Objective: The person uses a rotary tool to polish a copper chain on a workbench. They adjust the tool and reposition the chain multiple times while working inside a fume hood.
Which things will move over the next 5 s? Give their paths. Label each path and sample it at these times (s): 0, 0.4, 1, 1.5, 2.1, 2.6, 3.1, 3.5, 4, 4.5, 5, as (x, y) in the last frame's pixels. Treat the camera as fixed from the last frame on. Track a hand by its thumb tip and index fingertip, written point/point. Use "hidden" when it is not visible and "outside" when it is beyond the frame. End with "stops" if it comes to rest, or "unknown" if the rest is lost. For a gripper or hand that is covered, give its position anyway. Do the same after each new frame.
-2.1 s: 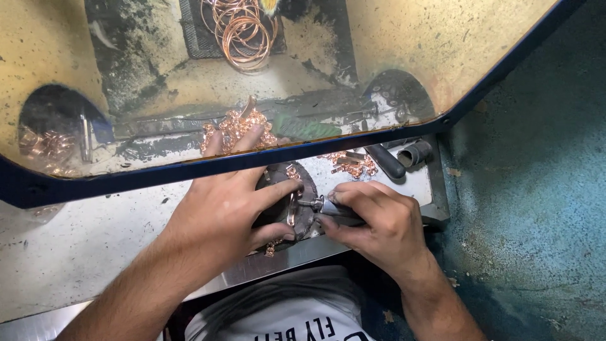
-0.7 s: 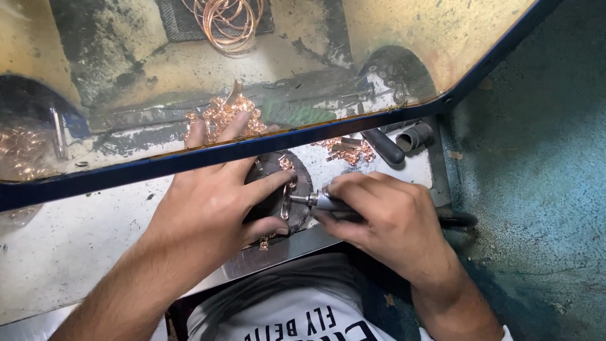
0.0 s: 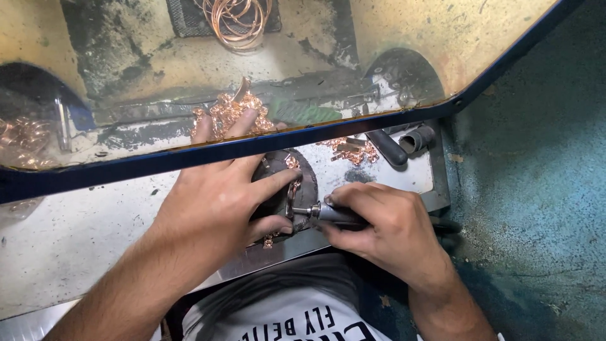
grey rotary polishing tool: (331, 214) (331, 213) (334, 197) (379, 181) (331, 206) (347, 231) (356, 207) (344, 212) (349, 208) (341, 211) (332, 218)
copper chain bracelet with plate: (291, 205) (289, 203) (289, 203) (288, 205) (284, 215) (278, 210) (286, 210) (288, 211) (290, 211) (291, 212) (296, 207)
left hand: (287, 233)/(295, 173) (285, 231)/(295, 173) (286, 233)/(295, 172) (280, 230)/(289, 165) (240, 230)/(247, 218) (241, 182)/(265, 180) (299, 237)/(278, 195) (300, 238)/(283, 192) (297, 235)/(287, 192) (293, 236)/(283, 189) (296, 232)/(283, 188)
right hand: (320, 224)/(333, 202) (318, 224)/(334, 202) (317, 206)/(337, 188) (348, 189)/(373, 154) (312, 224)/(304, 174) (320, 241)/(335, 199) (347, 215)/(357, 191) (333, 227)/(348, 197) (335, 224)/(351, 197) (336, 227)/(345, 198) (337, 230)/(346, 209)

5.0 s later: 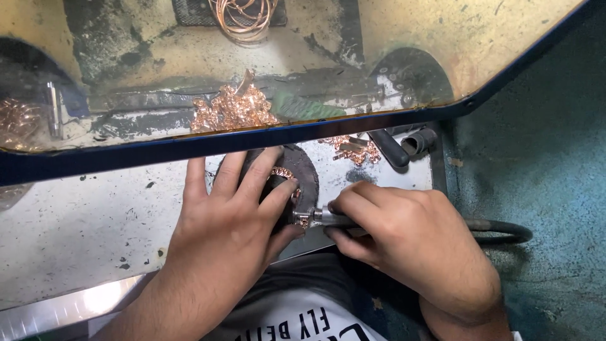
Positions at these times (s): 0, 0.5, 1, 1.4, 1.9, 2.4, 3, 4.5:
grey rotary polishing tool: (333, 219) (338, 207) (338, 222) (340, 220) (341, 217) (374, 198) (369, 202) (332, 205)
copper chain bracelet with plate: (296, 207) (297, 207) (298, 206) (294, 210) (294, 209) (309, 205) (281, 222) (284, 206)
left hand: (295, 232)/(284, 186) (297, 236)/(293, 180) (295, 238)/(294, 182) (292, 239)/(292, 180) (295, 239)/(292, 182) (303, 235)/(296, 222) (260, 214)/(281, 207) (291, 241)/(281, 179)
right hand: (338, 232)/(348, 210) (339, 223)/(354, 205) (338, 238)/(351, 215) (331, 233)/(342, 208) (329, 229)/(341, 205) (362, 205)/(378, 185) (356, 212)/(369, 185) (328, 214)/(345, 196)

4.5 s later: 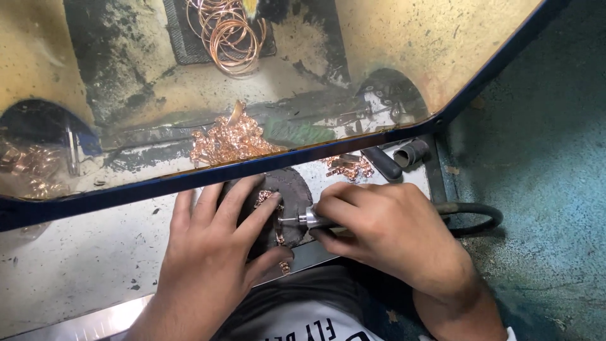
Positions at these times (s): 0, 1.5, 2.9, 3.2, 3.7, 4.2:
grey rotary polishing tool: (322, 221) (326, 226) (317, 235) (320, 234) (340, 220) (335, 202)
copper chain bracelet with plate: (278, 224) (280, 222) (285, 249) (286, 250) (282, 243) (271, 221)
left hand: (287, 257)/(273, 198) (286, 258)/(274, 199) (275, 265)/(269, 244) (272, 267)/(270, 255) (258, 259)/(257, 227) (224, 246)/(223, 232)
right hand: (319, 230)/(333, 212) (321, 238)/(327, 217) (302, 252)/(284, 211) (305, 253)/(290, 210) (312, 241)/(302, 200) (306, 223)/(312, 177)

